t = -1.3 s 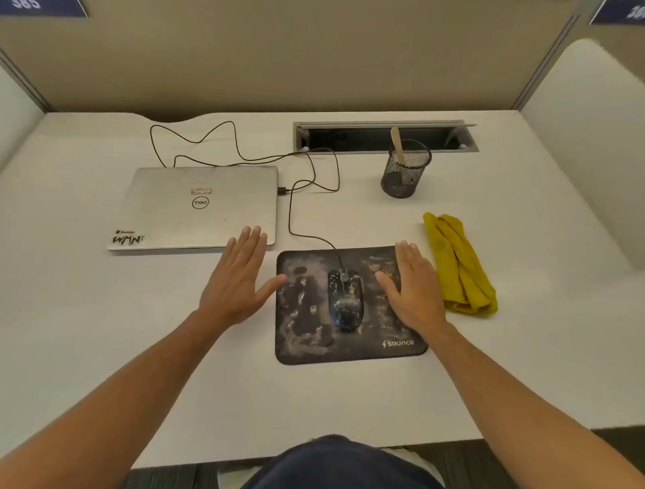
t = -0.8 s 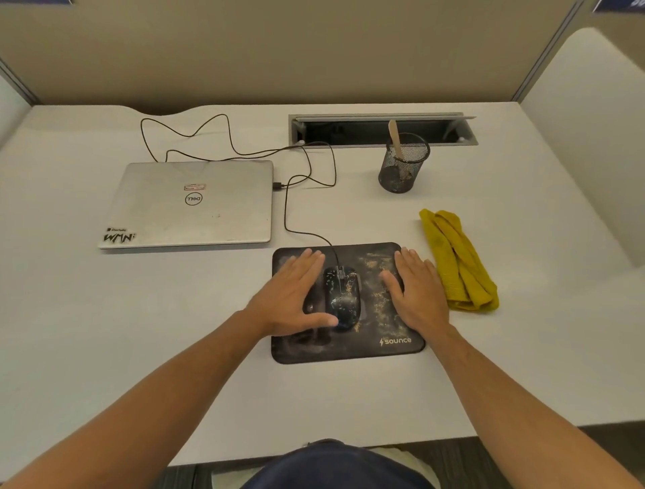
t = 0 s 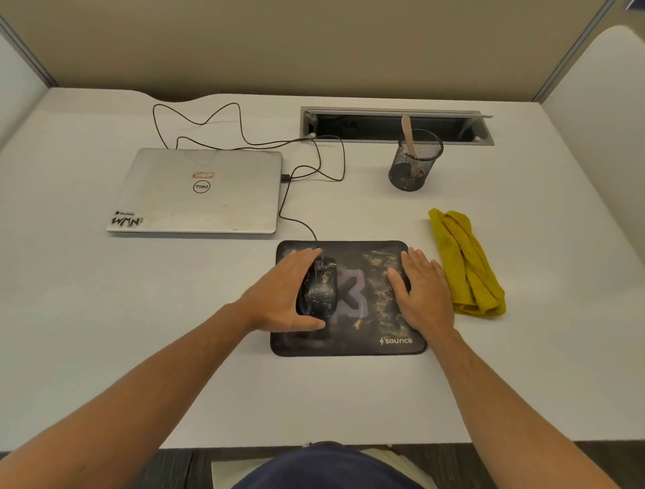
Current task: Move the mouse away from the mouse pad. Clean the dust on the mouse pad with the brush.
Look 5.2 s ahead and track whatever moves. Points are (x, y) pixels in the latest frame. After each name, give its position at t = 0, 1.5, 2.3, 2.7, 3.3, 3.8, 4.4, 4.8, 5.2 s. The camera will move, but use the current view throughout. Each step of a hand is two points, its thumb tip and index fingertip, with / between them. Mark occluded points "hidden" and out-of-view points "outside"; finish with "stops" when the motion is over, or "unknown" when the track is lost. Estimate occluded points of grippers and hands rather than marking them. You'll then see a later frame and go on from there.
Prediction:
black wired computer mouse: (319, 287) (206, 291) stops
small wooden-handled brush: (411, 147) (411, 147) (411, 147) (411, 147) (405, 163) (398, 181) (377, 266) (378, 246) (376, 285)
left hand: (327, 322)/(321, 251) (217, 325)/(202, 242) (278, 266)/(274, 244) stops
right hand: (393, 269)/(405, 251) (392, 269)/(405, 252) (401, 226)/(411, 213) (413, 135)/(420, 133) (411, 122)/(414, 125) (402, 155)/(406, 168) (371, 262)/(370, 268) (371, 243)/(371, 249) (367, 286)/(361, 289)

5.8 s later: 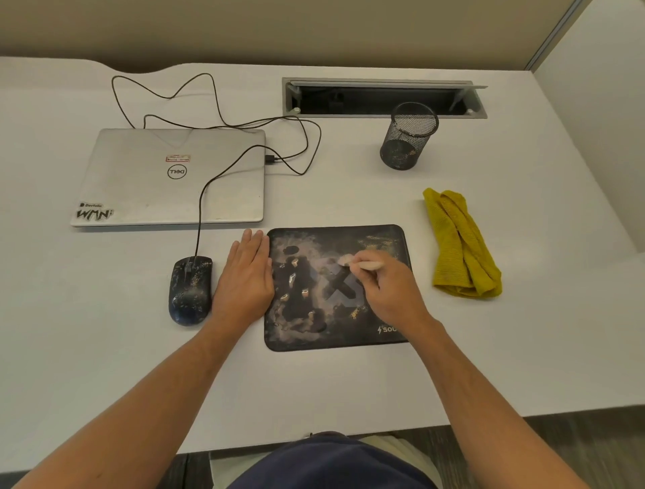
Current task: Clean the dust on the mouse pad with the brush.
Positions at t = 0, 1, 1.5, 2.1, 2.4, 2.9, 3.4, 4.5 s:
small wooden-handled brush: (362, 264) (390, 320) (386, 247) (409, 248) (403, 250) (414, 265) (419, 275) (390, 298)
right hand: (355, 264)/(348, 262) (380, 323)/(376, 325) (378, 245)/(373, 250) (399, 245)/(394, 247) (395, 247)/(390, 249) (411, 263)/(406, 267) (410, 271)/(405, 268) (384, 302)/(377, 300)

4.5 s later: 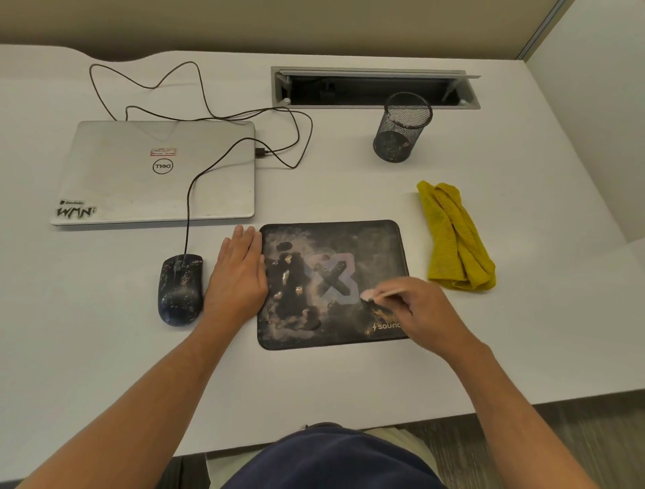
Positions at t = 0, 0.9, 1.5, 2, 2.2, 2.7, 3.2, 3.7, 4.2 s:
small wooden-handled brush: (385, 293) (378, 295) (415, 267) (425, 323) (409, 299) (431, 328) (437, 325) (439, 316) (402, 335)
right hand: (380, 297)/(372, 295) (373, 299)/(360, 289) (412, 266)/(406, 262) (420, 325)/(411, 321) (401, 302)/(396, 295) (422, 330)/(419, 334) (429, 327)/(423, 326) (429, 320)/(423, 318) (392, 337)/(388, 338)

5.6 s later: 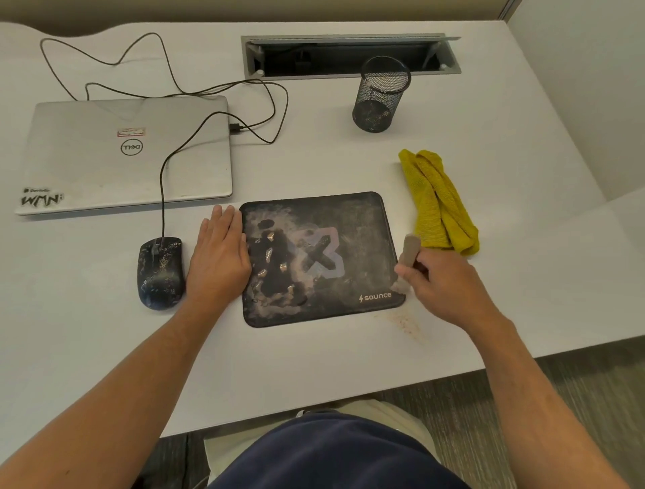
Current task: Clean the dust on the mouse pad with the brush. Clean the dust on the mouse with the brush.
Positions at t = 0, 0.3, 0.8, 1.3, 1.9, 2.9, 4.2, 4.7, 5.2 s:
small wooden-handled brush: (406, 264) (403, 245) (411, 262) (411, 214) (409, 256) (414, 267) (415, 275) (377, 248) (248, 224)
left hand: (243, 235)/(234, 209) (243, 235)/(234, 208) (242, 235)/(234, 208) (242, 235)/(234, 209) (243, 235)/(234, 208) (241, 234)/(233, 207) (242, 233)/(234, 208) (253, 241)/(251, 212) (144, 278)/(119, 220)
right hand: (399, 265)/(412, 278) (397, 245)/(410, 263) (404, 259)/(420, 278) (403, 213)/(406, 222) (403, 255)/(400, 262) (405, 272)/(400, 275) (407, 276)/(404, 279) (367, 249)/(361, 250) (239, 223)/(233, 222)

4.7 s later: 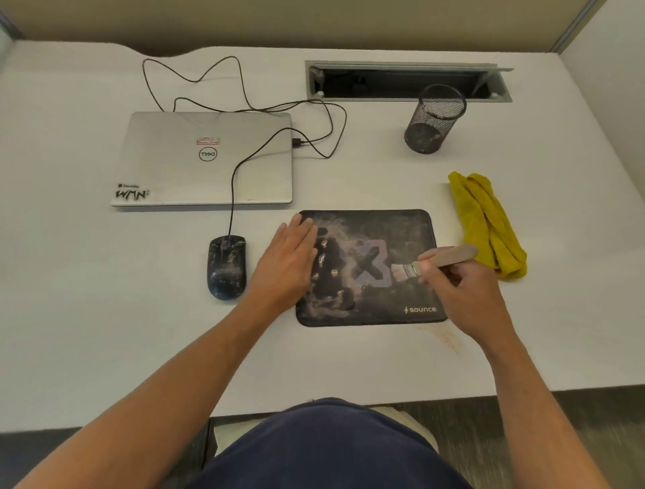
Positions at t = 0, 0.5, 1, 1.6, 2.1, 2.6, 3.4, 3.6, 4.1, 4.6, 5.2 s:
small wooden-handled brush: (433, 262) (319, 230) (250, 227) (257, 273) (255, 261) (257, 283) (246, 226) (245, 241) (249, 290) (276, 238) (268, 300)
left hand: (312, 246)/(311, 220) (220, 269)/(200, 217) (219, 305)/(204, 232) (222, 299)/(208, 234) stops
right hand: (423, 262)/(417, 262) (310, 228)/(304, 227) (240, 229)/(236, 226) (248, 278)/(239, 276) (247, 264)/(239, 261) (249, 287)/(243, 274) (235, 226)/(232, 225) (235, 242)/(231, 239) (236, 292)/(230, 287) (268, 230)/(265, 234) (267, 293)/(253, 294)

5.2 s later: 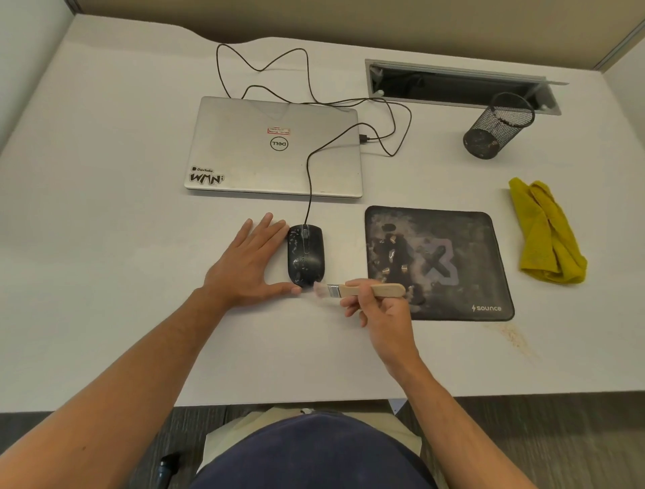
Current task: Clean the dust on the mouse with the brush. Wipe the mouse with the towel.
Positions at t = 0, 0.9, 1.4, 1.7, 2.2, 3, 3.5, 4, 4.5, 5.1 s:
small wooden-handled brush: (360, 290) (484, 251) (551, 185) (552, 123) (518, 113) (501, 115) stops
yellow towel: (546, 232) (546, 232) (546, 232) (546, 232) (546, 232) (553, 227) (448, 219) (318, 256) (261, 266) (254, 294)
left hand: (300, 285)/(284, 223) (393, 237)/(385, 207) (384, 238)/(377, 216) (373, 241)/(374, 214) (378, 240)/(374, 214) (374, 238)/(373, 215) (401, 222)/(400, 202) (305, 212)/(305, 209) (280, 220)/(284, 194) (284, 253)/(301, 240)
right hand: (363, 284)/(346, 283) (499, 244)/(484, 244) (564, 182)/(554, 180) (574, 117)/(569, 116) (544, 103)/(541, 99) (538, 219)/(555, 199) (437, 208)/(452, 177) (307, 270)/(305, 220) (306, 279)/(319, 221) (307, 281)/(318, 222)

